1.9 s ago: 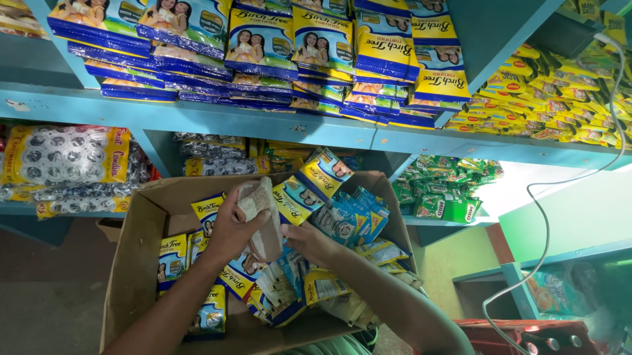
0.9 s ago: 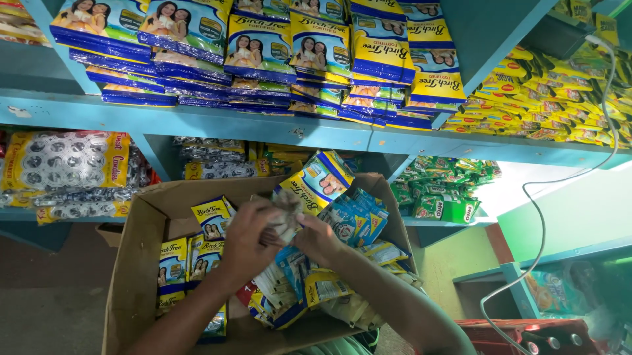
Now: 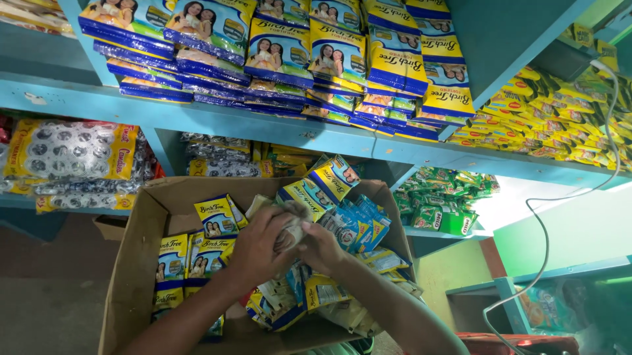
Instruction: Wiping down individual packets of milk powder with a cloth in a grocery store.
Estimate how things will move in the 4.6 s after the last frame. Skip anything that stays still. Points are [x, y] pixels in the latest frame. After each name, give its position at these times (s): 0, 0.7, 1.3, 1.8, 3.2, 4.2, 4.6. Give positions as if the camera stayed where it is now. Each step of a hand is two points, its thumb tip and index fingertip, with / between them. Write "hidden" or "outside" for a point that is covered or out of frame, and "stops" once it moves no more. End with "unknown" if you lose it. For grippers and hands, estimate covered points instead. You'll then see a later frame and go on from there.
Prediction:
grey-white wiping cloth: [283, 225] [289, 229] [282, 219] [273, 209] [283, 210] [299, 225] [305, 237]
left hand: [296, 235]/[293, 209] [294, 241]/[295, 227] [288, 228]/[282, 215] [282, 215]/[274, 201] [278, 221]/[281, 203] [296, 240]/[298, 218] [302, 243]/[302, 221]
right hand: [304, 221]/[287, 228] [304, 221]/[283, 224] [301, 213]/[289, 238] [304, 223]/[280, 218] [308, 220]/[302, 231] [321, 217]/[304, 225] [320, 218]/[300, 222]

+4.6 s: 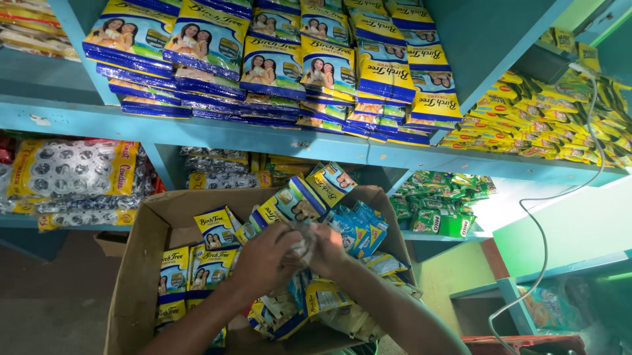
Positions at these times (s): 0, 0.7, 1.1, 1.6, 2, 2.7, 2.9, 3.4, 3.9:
grey-white wiping cloth: [299, 243] [295, 237] [283, 230] [272, 228] [274, 226] [272, 227] [286, 233] [273, 220] [255, 225]
left hand: [297, 249]/[296, 227] [292, 245]/[292, 225] [281, 239]/[281, 222] [273, 234]/[275, 213] [272, 231]/[275, 212] [273, 228]/[271, 210] [289, 242]/[287, 220] [272, 230]/[271, 208] [274, 214]/[260, 191]
right hand: [313, 223]/[294, 228] [317, 219]/[297, 238] [313, 211]/[289, 233] [314, 205]/[290, 218] [313, 211]/[295, 210] [311, 209]/[296, 209] [310, 210]/[292, 213] [310, 219]/[297, 211] [306, 232]/[293, 223]

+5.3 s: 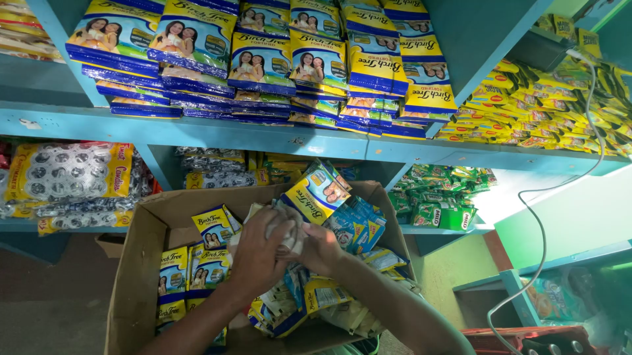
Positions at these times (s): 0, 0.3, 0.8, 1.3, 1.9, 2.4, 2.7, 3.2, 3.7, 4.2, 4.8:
grey-white wiping cloth: [285, 229] [260, 223] [282, 226] [297, 239] [280, 222] [274, 223] [295, 237] [300, 239] [291, 230] [269, 215] [284, 229]
left hand: [289, 239]/[289, 213] [269, 218]/[262, 193] [286, 242]/[289, 217] [288, 244]/[305, 232] [260, 223]/[272, 207] [258, 223]/[267, 206] [287, 245]/[288, 222] [297, 247]/[292, 224] [284, 237]/[280, 218] [274, 226]/[262, 210] [282, 235]/[277, 216]
right hand: [306, 217]/[283, 230] [305, 222]/[277, 218] [294, 224]/[283, 233] [327, 213]/[291, 227] [319, 204]/[282, 226] [311, 202]/[287, 250] [319, 209]/[284, 213] [327, 196]/[297, 231] [326, 205]/[289, 221] [319, 209]/[292, 208] [321, 208]/[286, 215]

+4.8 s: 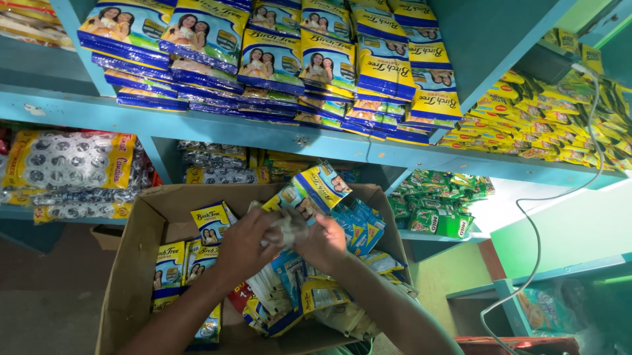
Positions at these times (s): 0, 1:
grey-white wiping cloth: [285, 228] [277, 218]

